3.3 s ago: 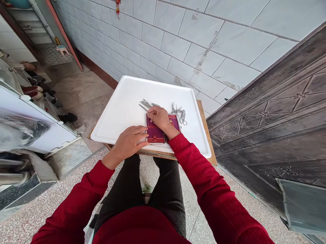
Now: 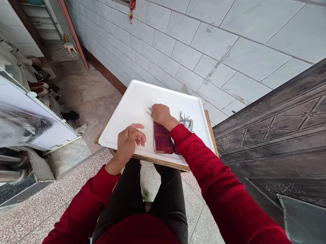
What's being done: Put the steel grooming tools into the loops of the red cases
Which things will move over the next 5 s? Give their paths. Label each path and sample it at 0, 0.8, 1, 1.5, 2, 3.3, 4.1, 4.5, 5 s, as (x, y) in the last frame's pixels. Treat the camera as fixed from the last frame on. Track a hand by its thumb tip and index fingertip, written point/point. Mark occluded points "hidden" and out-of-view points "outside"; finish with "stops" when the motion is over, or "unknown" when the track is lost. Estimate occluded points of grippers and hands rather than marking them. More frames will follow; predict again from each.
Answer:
slim steel manicure tool: hidden (161, 121) (160, 124) (159, 126) (158, 127) (158, 132) stops
left hand: (136, 124)/(145, 129) (157, 151)/(158, 147) (158, 151)/(158, 149) (158, 152)/(158, 148) (158, 150)/(158, 148) (157, 150)/(159, 149) (158, 149)/(159, 148) (157, 149)/(158, 147) (152, 138)/(153, 134)

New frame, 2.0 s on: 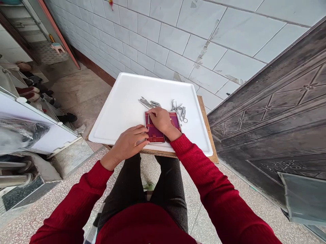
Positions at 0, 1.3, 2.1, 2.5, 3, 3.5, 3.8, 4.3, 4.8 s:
left hand: (148, 141)/(149, 140) (147, 141)/(149, 140) (147, 140)/(149, 139) (147, 140)/(149, 139) (138, 130)/(141, 126) (133, 125)/(138, 125) (135, 126)/(140, 129) (140, 128)/(142, 131) (141, 129)/(143, 131)
right hand: (152, 113)/(146, 114) (152, 117)/(146, 117) (152, 115)/(147, 116) (153, 109)/(150, 110) (149, 107)/(148, 109) (151, 104)/(149, 107) stops

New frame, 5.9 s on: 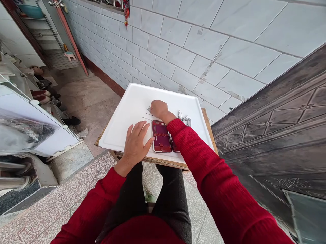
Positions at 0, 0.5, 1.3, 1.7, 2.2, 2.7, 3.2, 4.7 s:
slim steel grooming pick: hidden hidden (158, 122) (158, 124) (158, 127) (158, 129) (157, 128) (158, 131)
left hand: (153, 137)/(151, 126) (151, 138)/(152, 136) (152, 139)/(153, 138) stops

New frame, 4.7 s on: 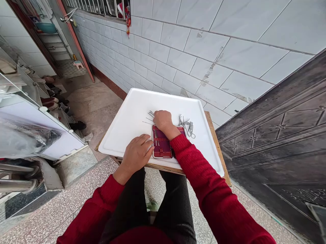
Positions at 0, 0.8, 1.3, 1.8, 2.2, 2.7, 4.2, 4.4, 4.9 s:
flat steel cuticle pusher: (154, 116) (159, 121) (161, 123) (158, 125) (160, 125) (160, 125) (159, 132) stops
right hand: (155, 118)/(156, 117) (153, 117)/(155, 117) (162, 129)/(156, 112) (159, 132)/(155, 119) (160, 133)/(157, 116) (160, 132)/(158, 116) (164, 127)/(157, 126) (163, 127)/(157, 127) (164, 130)/(156, 127)

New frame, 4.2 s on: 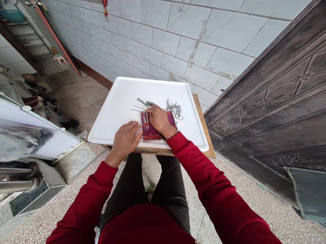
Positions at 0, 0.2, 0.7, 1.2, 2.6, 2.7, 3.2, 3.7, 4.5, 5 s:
thin steel ear pick: (139, 107) (139, 107) (139, 107) (139, 107) (139, 107) (139, 107) (137, 108) (144, 107) (150, 111) (149, 113)
right hand: (151, 113)/(144, 113) (151, 113)/(145, 114) (151, 115)/(144, 114) (150, 123)/(143, 121) (148, 117)/(144, 117) (144, 111)/(143, 114) (142, 107)/(142, 108) (140, 107)/(141, 105) (149, 113)/(146, 105) (145, 115)/(144, 108)

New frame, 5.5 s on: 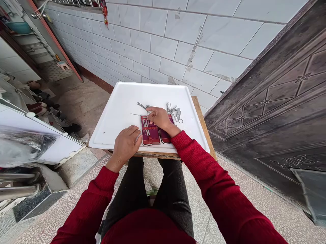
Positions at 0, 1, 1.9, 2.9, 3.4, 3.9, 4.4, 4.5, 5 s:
thin steel ear pick: (149, 119) (149, 122) (149, 124) stops
thin steel needle tool: (136, 115) (136, 115) (136, 115) (136, 114) (146, 112) (147, 116) (149, 119) (149, 119) (150, 122)
right hand: (147, 118)/(144, 112) (151, 117)/(145, 119) (151, 117)/(146, 119) (137, 113)/(137, 114) (139, 111)/(140, 107) unknown

